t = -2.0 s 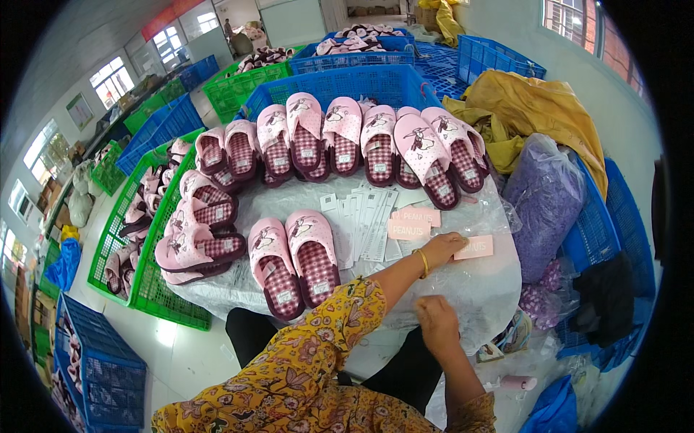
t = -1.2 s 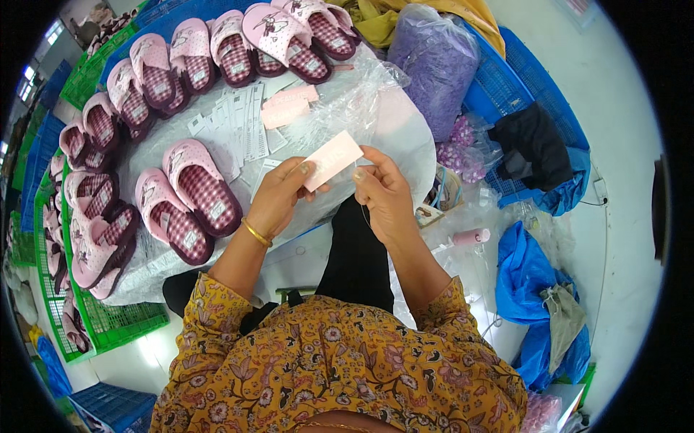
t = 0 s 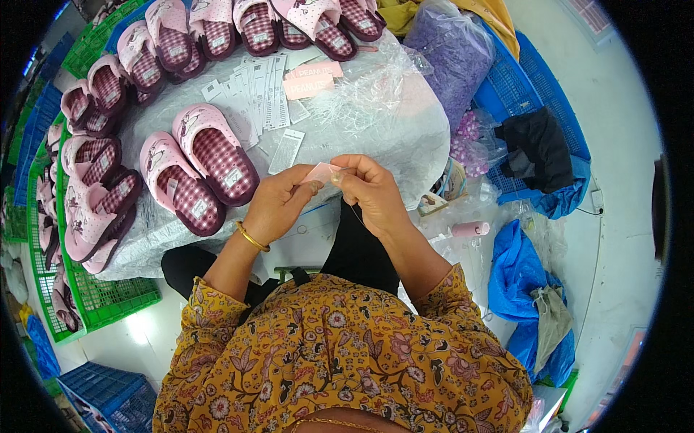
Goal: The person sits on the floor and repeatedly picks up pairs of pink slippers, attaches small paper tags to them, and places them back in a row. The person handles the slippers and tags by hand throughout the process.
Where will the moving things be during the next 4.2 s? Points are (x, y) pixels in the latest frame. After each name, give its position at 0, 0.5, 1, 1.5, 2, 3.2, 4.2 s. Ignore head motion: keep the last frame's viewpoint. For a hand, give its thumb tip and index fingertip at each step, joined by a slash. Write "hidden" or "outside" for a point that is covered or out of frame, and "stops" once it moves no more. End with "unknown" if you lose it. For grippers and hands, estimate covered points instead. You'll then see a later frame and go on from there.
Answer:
pink paper brand tag: (322, 174) (316, 200) (294, 223) hidden hidden hidden hidden
left hand: (314, 187)/(321, 174) (309, 197)/(315, 193) (279, 211)/(277, 210) (284, 166)/(282, 150) (285, 146)/(286, 129) (273, 126)/(259, 102) (232, 98)/(225, 82)
right hand: (336, 176)/(332, 167) (326, 201)/(327, 196) (307, 223)/(304, 209) (314, 202)/(312, 195) (333, 198)/(331, 194) (356, 196)/(354, 194) (364, 199)/(363, 195)

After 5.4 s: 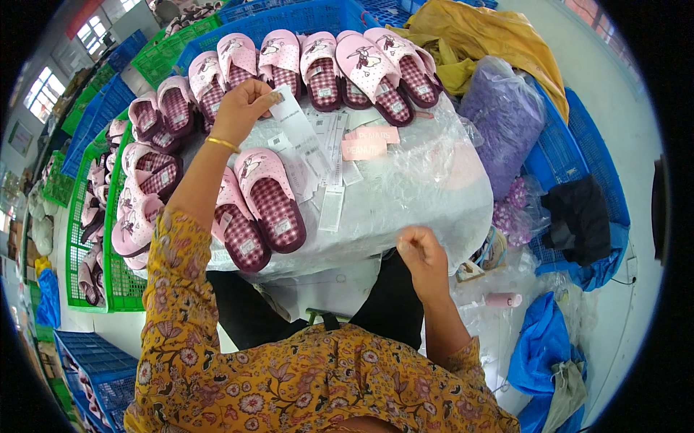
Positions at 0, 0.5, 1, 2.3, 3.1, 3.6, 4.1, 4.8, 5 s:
long white barcode label: (297, 128) (323, 215) (318, 257) (317, 252) (324, 282) (340, 262) (348, 263) (337, 260) (339, 259)
narrow white paper tag: (332, 209) (332, 209) (332, 209) (332, 209) (332, 209) (332, 209) (336, 204) (335, 246) (337, 239)
left hand: (277, 95)/(272, 99) (304, 206)/(290, 173) (311, 251)/(314, 234) (306, 252)/(307, 251) (310, 258)/(308, 258) (330, 205)/(335, 186) (323, 187)/(323, 179) (328, 231)/(329, 218) (328, 239)/(331, 227)
right hand: (400, 245)/(401, 239) (345, 226)/(346, 218) (327, 244)/(329, 236) (318, 255)/(321, 234) (333, 279)/(334, 268) (351, 257)/(354, 252) (362, 255)/(366, 245) (339, 237)/(349, 216) (339, 239)/(345, 225)

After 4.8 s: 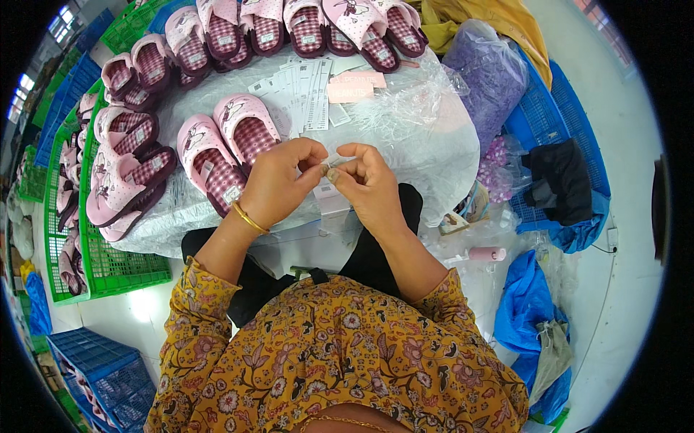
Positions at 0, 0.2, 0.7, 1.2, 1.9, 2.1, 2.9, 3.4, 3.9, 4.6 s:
long white barcode label: (331, 200) (332, 200) (330, 212) (331, 212) (355, 210) (354, 211) (358, 225) (349, 204) (347, 193) (343, 195)
narrow white paper tag: (329, 184) (330, 177) (328, 206) (337, 211) (351, 204) (352, 205) (356, 220) (348, 199) (346, 189) (343, 192)
small white QR code tag: hidden hidden hidden hidden hidden hidden (330, 115) (330, 112) (335, 115) (345, 133)
small white QR code tag: hidden hidden hidden hidden hidden hidden (322, 121) (327, 141) stops
left hand: (321, 168)/(321, 156) (321, 177)/(323, 166) (321, 194)/(318, 191) (281, 99)/(283, 88) (294, 68)/(279, 67) (278, 67)/(261, 64) (325, 108)/(321, 105) (325, 105)/(316, 107) (329, 105)/(329, 107) (333, 133)/(334, 132)
right hand: (332, 175)/(341, 154) (332, 178)/(337, 165) (337, 206)/(342, 190) (346, 199)/(343, 186) (370, 199)/(368, 189) (373, 200)/(372, 189) (367, 208)/(367, 193) (359, 183)/(363, 163) (348, 143)/(353, 128) (351, 147)/(352, 136)

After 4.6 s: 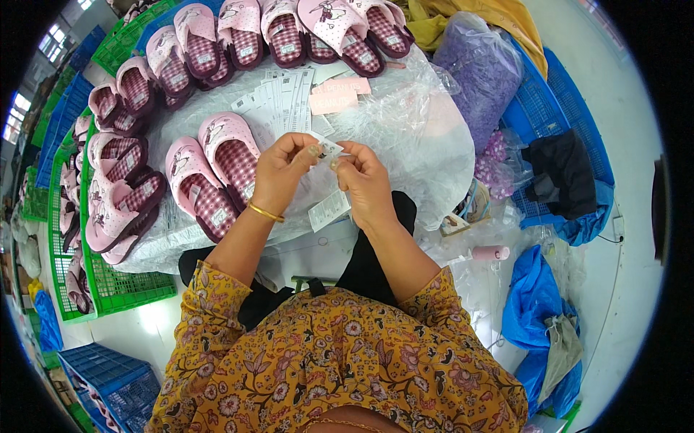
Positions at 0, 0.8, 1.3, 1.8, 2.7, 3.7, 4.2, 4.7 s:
long white barcode label: (329, 211) (290, 242) (277, 245) (276, 242) (275, 236) (270, 241) (272, 241) (274, 244)
narrow white paper tag: (329, 208) (290, 241) (276, 241) (275, 239) hidden hidden hidden hidden
small white QR code tag: (326, 147) (289, 227) hidden hidden hidden hidden hidden hidden
left hand: (314, 148)/(316, 147) (283, 222)/(279, 221) (224, 169)/(226, 160) (223, 172)/(228, 170) (224, 160)/(225, 158) (211, 182)/(218, 174) (214, 183)/(221, 172) (219, 179)/(223, 169)
right hand: (333, 162)/(335, 149) (298, 225)/(298, 215) (244, 179)/(248, 173) (245, 187)/(252, 170) (242, 172)/(250, 161) (233, 181)/(229, 170) (236, 178)/(231, 168) (230, 177)/(227, 168)

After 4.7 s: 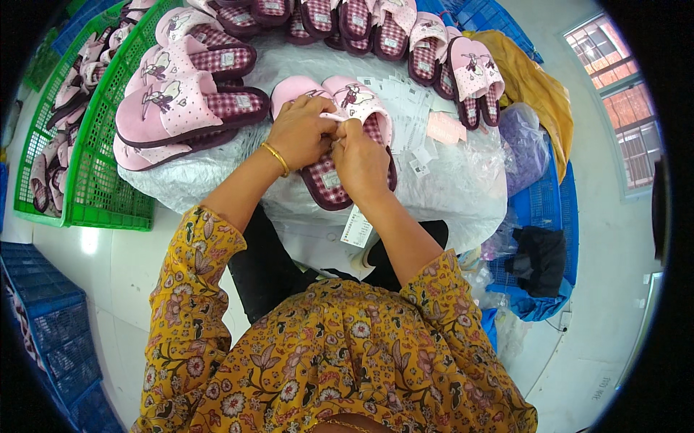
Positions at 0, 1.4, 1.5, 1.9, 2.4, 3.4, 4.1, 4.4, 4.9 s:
pink paper brand tag: hidden (401, 173) (403, 169) (393, 156) (389, 173) (381, 185) (375, 177) (383, 177) hidden
long white barcode label: (358, 227) (368, 169) (365, 169) (364, 168) (359, 169) (358, 175) (356, 175) (360, 179) (368, 182)
narrow white paper tag: hidden (372, 164) (367, 163) (366, 162) (360, 162) (357, 165) (358, 151) (362, 153) (351, 160)
small white QR code tag: hidden hidden hidden hidden hidden hidden (340, 157) (341, 157) (333, 170)
thin tag fastener string: hidden (388, 156) (389, 152) (384, 149) (380, 151) (376, 153) (358, 142) (358, 141) hidden
left hand: (326, 139)/(336, 132) (313, 126)/(320, 116) (315, 122)/(322, 115) (328, 110)/(330, 115) (330, 122)/(332, 122) (320, 128)/(327, 124) (325, 131)/(332, 129) (327, 133)/(335, 131) (335, 132)/(341, 128)
right hand: (340, 144)/(344, 134) (400, 145)/(403, 132) (406, 158)/(412, 142) (398, 154)/(404, 135) (385, 149)/(387, 145) (385, 160)/(384, 148) (392, 161)/(385, 150) (393, 157)/(388, 147) (356, 143)/(355, 136)

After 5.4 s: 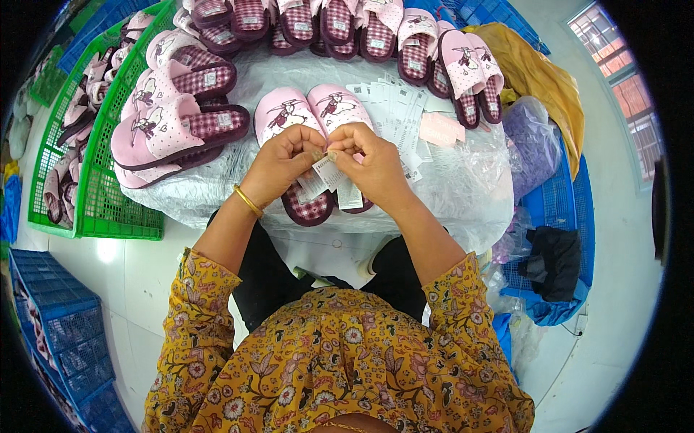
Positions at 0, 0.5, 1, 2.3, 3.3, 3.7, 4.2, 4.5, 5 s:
pair of pink slippers: (318, 22) (318, 22) (318, 22) outside (306, 147) stops
left hand: (321, 153)/(324, 146) (322, 161)/(325, 151) (293, 142)/(289, 136) (262, 157)/(260, 155) (254, 146)/(249, 127) (252, 147)/(247, 130) (250, 149)/(246, 132) (259, 148)/(252, 132) (244, 149)/(240, 134)
right hand: (335, 153)/(334, 138) (333, 161)/(332, 148) (342, 166)/(346, 143) (321, 12)/outside (337, 139)/(343, 123) (367, 103)/(374, 80) (419, 110)/(423, 97) (430, 144)/(431, 126) (428, 116)/(435, 121)

